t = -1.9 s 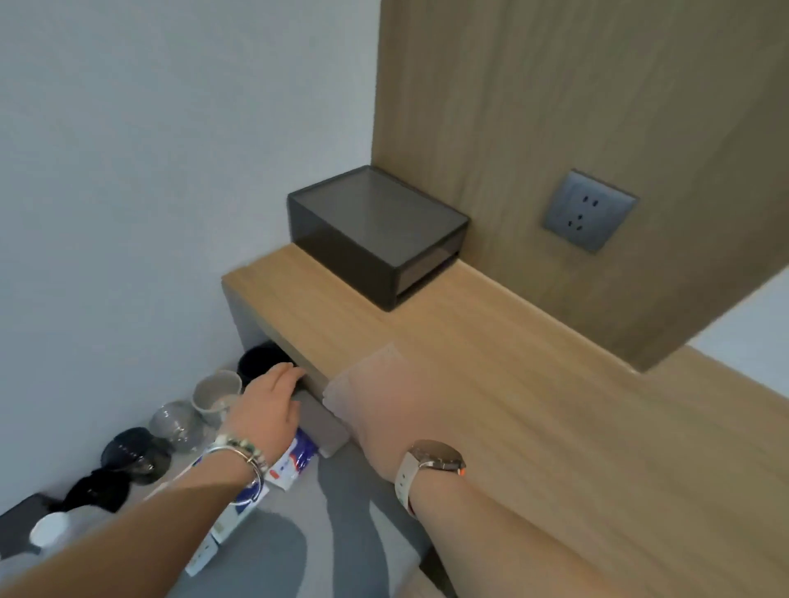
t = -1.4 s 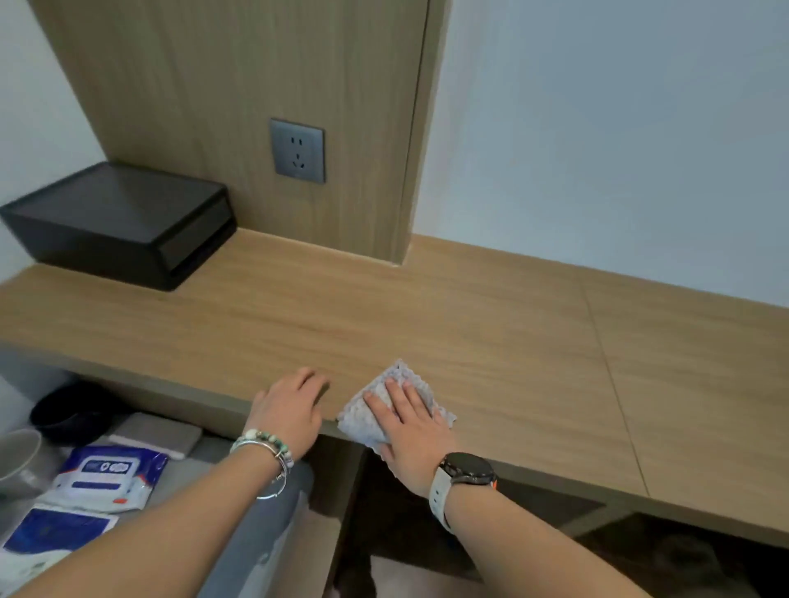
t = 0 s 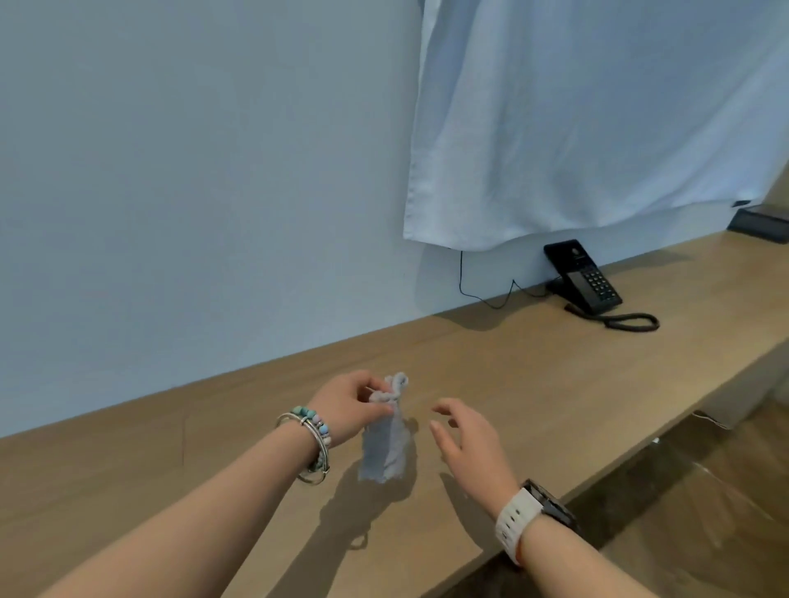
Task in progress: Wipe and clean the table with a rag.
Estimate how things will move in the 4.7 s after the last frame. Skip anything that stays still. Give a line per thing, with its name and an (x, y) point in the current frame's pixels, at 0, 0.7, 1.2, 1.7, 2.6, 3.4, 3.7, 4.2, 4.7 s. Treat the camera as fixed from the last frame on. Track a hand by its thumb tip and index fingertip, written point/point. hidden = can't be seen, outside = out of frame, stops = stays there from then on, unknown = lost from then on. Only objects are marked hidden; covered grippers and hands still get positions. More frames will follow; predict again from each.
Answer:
grey cleaning rag: (386, 434) (613, 348) (610, 305) (651, 281) (744, 260) outside outside outside outside
left hand: (393, 402)/(392, 394) (584, 317)/(601, 318) (580, 271)/(591, 266) (634, 269)/(622, 269) (726, 254)/(723, 251) (776, 240)/(776, 236) outside/(788, 232) outside outside
right hand: (428, 419)/(425, 401) (612, 334)/(612, 342) (627, 290)/(614, 294) (658, 264)/(649, 269) (750, 257)/(747, 250) outside outside outside outside

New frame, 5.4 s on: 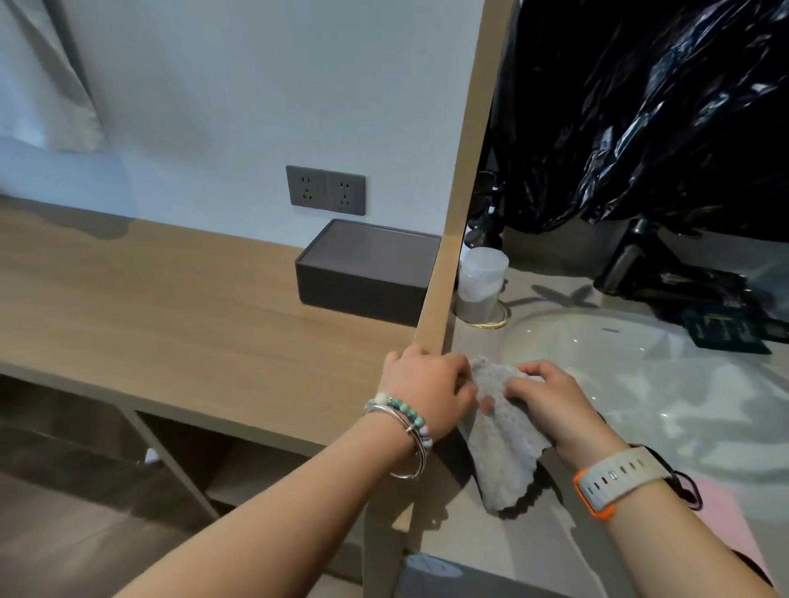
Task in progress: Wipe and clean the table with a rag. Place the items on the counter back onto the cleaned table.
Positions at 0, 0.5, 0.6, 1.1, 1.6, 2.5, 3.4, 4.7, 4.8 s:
grey cleaning rag: (503, 434) (479, 474) (479, 474) hidden hidden hidden hidden hidden hidden
left hand: (474, 369)/(467, 366) (408, 351)/(406, 336) (356, 336)/(357, 321) outside outside outside outside outside outside
right hand: (506, 394)/(504, 378) (443, 352)/(450, 323) (390, 337)/(393, 304) outside outside outside outside outside outside

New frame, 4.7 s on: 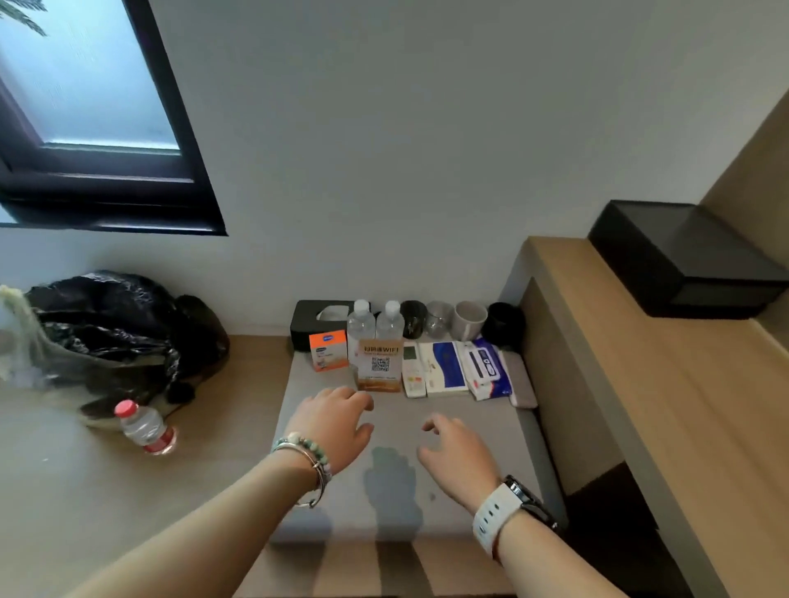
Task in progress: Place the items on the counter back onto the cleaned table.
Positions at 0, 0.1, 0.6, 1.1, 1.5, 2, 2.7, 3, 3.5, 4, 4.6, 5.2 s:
black tissue box: (325, 321) (325, 321) (325, 321) (325, 321) (332, 324) (314, 279) (440, 197) (641, 299) hidden hidden hidden hidden
left hand: (376, 412)/(377, 392) (371, 376)/(372, 363) (352, 304)/(354, 300) (327, 306)/(338, 303) (330, 332)/(337, 320) (314, 289)/(323, 278) (437, 213)/(445, 175) (593, 253)/(568, 221) outside unknown
right hand: (418, 435)/(418, 413) (407, 400)/(409, 385) (402, 314)/(400, 311) (378, 283)/(377, 280) (371, 294)/(372, 293) (365, 261)/(365, 257) (489, 208)/(494, 221) (736, 338)/(725, 350) unknown

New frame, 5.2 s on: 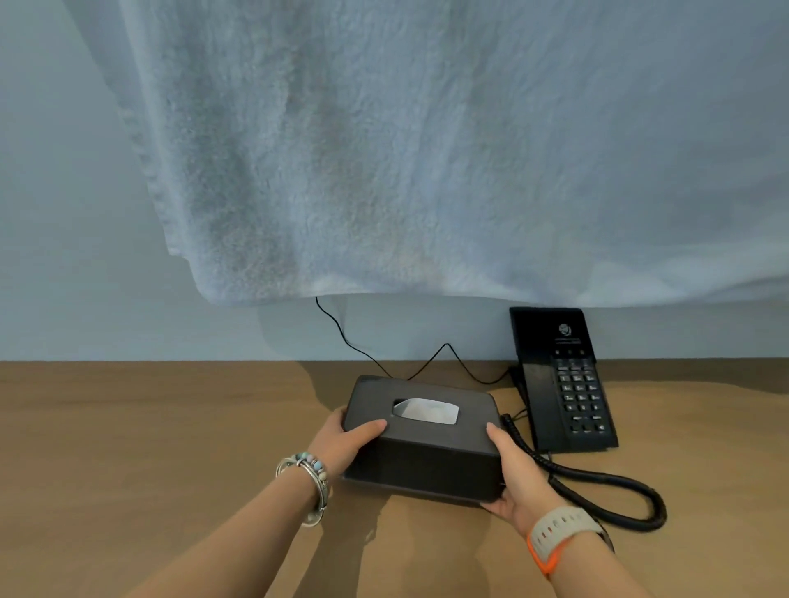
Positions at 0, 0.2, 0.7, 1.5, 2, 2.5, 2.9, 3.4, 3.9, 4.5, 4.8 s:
black tissue box: (423, 436) (451, 424) (551, 399) (771, 385) (697, 376) (664, 360) (670, 360) (725, 364) hidden hidden hidden
left hand: (386, 420)/(358, 407) (409, 406)/(375, 397) (481, 383)/(443, 374) (722, 399)/(662, 351) (685, 443)/(652, 404) (621, 398)/(605, 367) (631, 376)/(614, 346) (571, 434)/(562, 394) outside unknown
right hand: (479, 426)/(483, 442) (501, 416)/(504, 429) (590, 393)/(581, 395) (780, 378)/(765, 384) (723, 370)/(699, 378) (682, 357)/(666, 363) (678, 356)/(671, 357) (608, 380)/(582, 348) outside unknown

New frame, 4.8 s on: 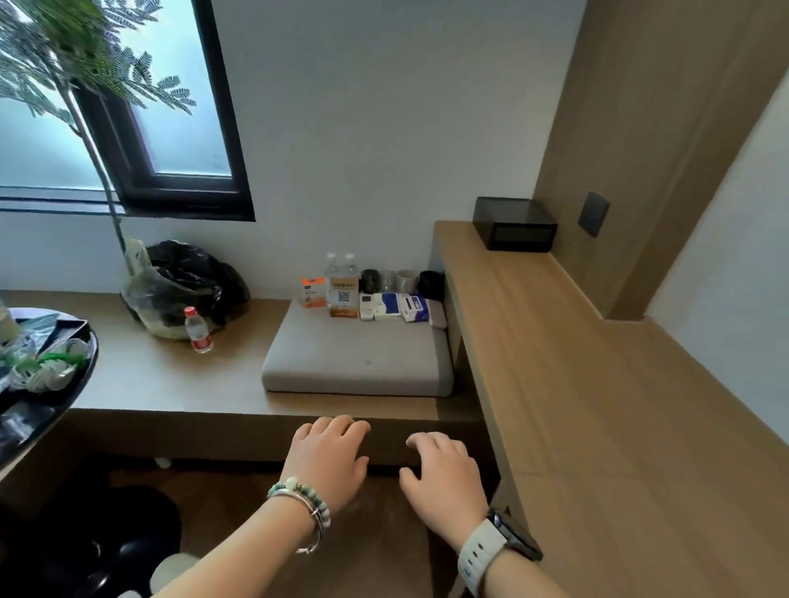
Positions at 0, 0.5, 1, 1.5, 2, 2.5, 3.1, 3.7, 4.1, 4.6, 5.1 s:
white mug: (406, 281) (406, 281) (406, 281) (406, 281) (406, 281) (407, 279) (396, 255) (402, 214) (482, 251) (712, 447) outside
black mug: (432, 285) (432, 285) (432, 285) (432, 285) (432, 285) (431, 281) (419, 258) (428, 226) (503, 272) outside outside
left hand: (373, 440)/(376, 403) (322, 306)/(327, 293) (339, 256)/(341, 251) (370, 251)/(372, 251) (400, 279)/(399, 282) (403, 283)/(407, 285) (389, 255)/(394, 259) (390, 209)/(386, 218) (468, 243)/(455, 254) (679, 414)/(642, 421) outside
right hand: (398, 455)/(401, 425) (344, 315)/(348, 308) (356, 261)/(357, 259) (380, 265)/(382, 265) (418, 279)/(422, 279) (427, 284)/(423, 290) (420, 263)/(414, 265) (430, 230)/(419, 234) (505, 285)/(484, 285) outside outside

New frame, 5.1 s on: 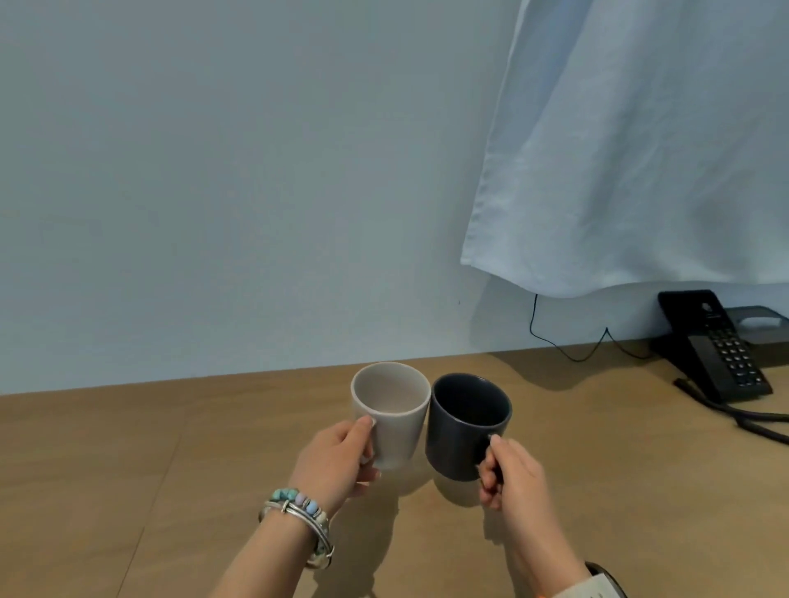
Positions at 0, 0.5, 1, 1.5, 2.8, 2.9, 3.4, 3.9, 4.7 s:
white mug: (391, 411) (573, 386) (689, 375) outside outside outside outside outside outside
black mug: (467, 423) (634, 390) (734, 384) outside outside outside outside outside outside
left hand: (363, 411)/(365, 447) (539, 391)/(552, 416) (646, 379)/(665, 404) (754, 362)/(782, 384) outside outside outside outside outside
right hand: (488, 437)/(483, 464) (637, 409)/(647, 427) (728, 404)/(748, 417) outside outside outside outside outside outside

